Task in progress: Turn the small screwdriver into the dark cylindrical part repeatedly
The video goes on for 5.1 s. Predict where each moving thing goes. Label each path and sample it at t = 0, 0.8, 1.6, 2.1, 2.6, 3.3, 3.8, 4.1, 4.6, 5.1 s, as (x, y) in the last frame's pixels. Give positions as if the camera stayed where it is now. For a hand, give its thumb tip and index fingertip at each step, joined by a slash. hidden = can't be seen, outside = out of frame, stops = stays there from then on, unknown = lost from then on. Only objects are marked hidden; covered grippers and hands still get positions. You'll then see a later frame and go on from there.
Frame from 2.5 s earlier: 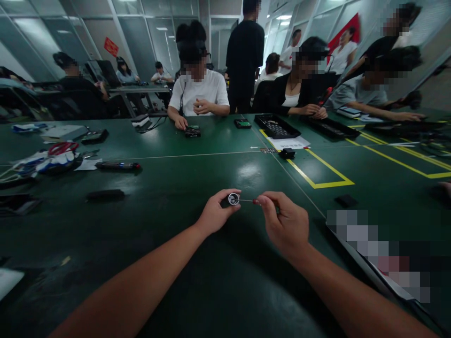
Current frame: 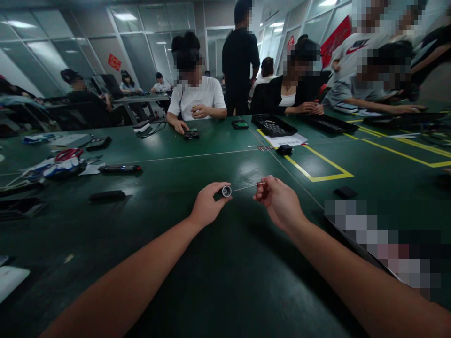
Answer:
small screwdriver: (256, 185) (252, 186) (248, 191) (257, 185) (251, 188) (248, 188) (248, 189) (247, 189) (251, 188) (256, 184)
small round metal insert: (227, 191) (228, 192) (230, 194) (229, 194) (228, 191) (223, 191) (226, 192) (226, 192) (228, 194) (239, 211)
right hand: (266, 172)/(261, 182) (259, 180)/(254, 182) (254, 188)/(248, 189) (267, 171)/(262, 179) (257, 184)/(252, 185) (256, 183)/(250, 185) (255, 187)/(250, 186) (254, 187)/(249, 186) (260, 180)/(254, 184) (266, 174)/(261, 181)

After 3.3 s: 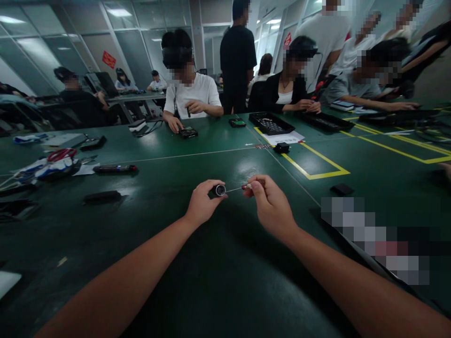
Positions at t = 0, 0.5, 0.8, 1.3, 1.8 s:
small screwdriver: (245, 187) (244, 188) (244, 187) (248, 187) (253, 182)
small round metal insert: (220, 190) (223, 190) (223, 191) (225, 193) (236, 210)
right hand: (253, 181)/(247, 184) (251, 185)/(246, 184) (250, 185)/(245, 185) (256, 179)/(251, 182) (262, 172)/(258, 179)

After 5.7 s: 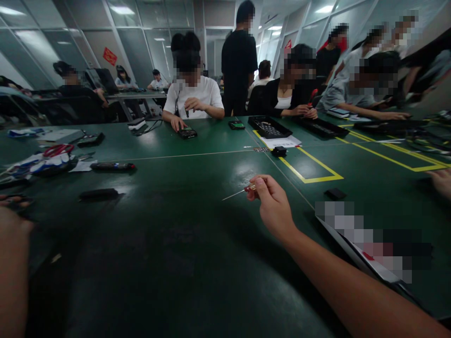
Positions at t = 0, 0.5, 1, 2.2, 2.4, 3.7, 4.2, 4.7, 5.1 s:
dark cylindrical part: hidden hidden (66, 173) (224, 201) (224, 200) (224, 200) (223, 200) (222, 198) (226, 200)
right hand: (256, 178)/(250, 183) (255, 177)/(249, 183) (258, 176)/(251, 182) (256, 186)/(252, 190) (254, 187)/(250, 191) (258, 187)/(248, 189) (257, 186)/(251, 189) (254, 188)/(249, 189) (266, 172)/(261, 182)

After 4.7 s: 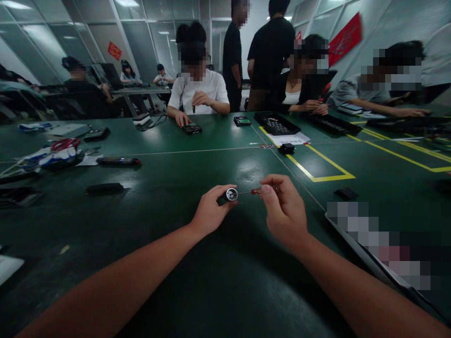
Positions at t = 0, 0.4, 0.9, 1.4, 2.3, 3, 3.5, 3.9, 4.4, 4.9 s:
small screwdriver: (256, 192) (263, 185) (258, 187) (259, 186) (257, 188) (254, 193) (254, 192) (257, 187) (257, 185) (254, 190)
right hand: (264, 185)/(258, 186) (275, 170)/(270, 180) (266, 180)/(261, 184) (265, 181)/(262, 183) (265, 182)/(261, 185) (261, 185)/(253, 193) (261, 184)/(253, 188) (267, 176)/(261, 181) (269, 176)/(262, 180) (260, 182)/(252, 189)

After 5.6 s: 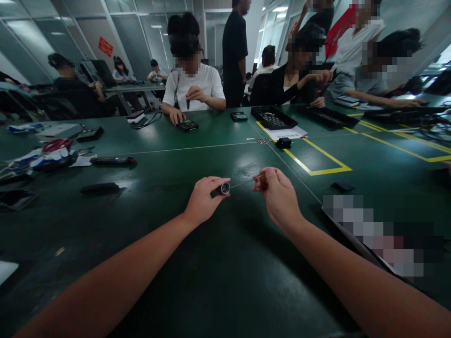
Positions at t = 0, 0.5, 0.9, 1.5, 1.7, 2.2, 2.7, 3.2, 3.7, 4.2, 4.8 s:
small screwdriver: (254, 178) (251, 181) (251, 182) (251, 181) (251, 181) (248, 183) (250, 182) (245, 184) stops
right hand: (267, 165)/(261, 172) (261, 175)/(254, 177) (251, 181)/(250, 179) (255, 179)/(253, 180) (255, 179)/(254, 179) (250, 182)/(248, 182) (254, 179)/(252, 180) (246, 185)/(244, 183) stops

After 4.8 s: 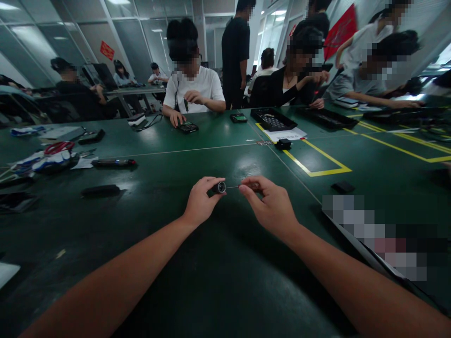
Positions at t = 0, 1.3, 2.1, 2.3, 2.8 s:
small screwdriver: (242, 186) (249, 184) (247, 185) (248, 185) (250, 182)
small round metal insert: (221, 187) (222, 187) (222, 188) (223, 189) (240, 200)
right hand: (242, 186)/(240, 185) (250, 182)/(249, 181) (248, 182)/(247, 183) (249, 182)/(248, 183) (251, 181)/(250, 181)

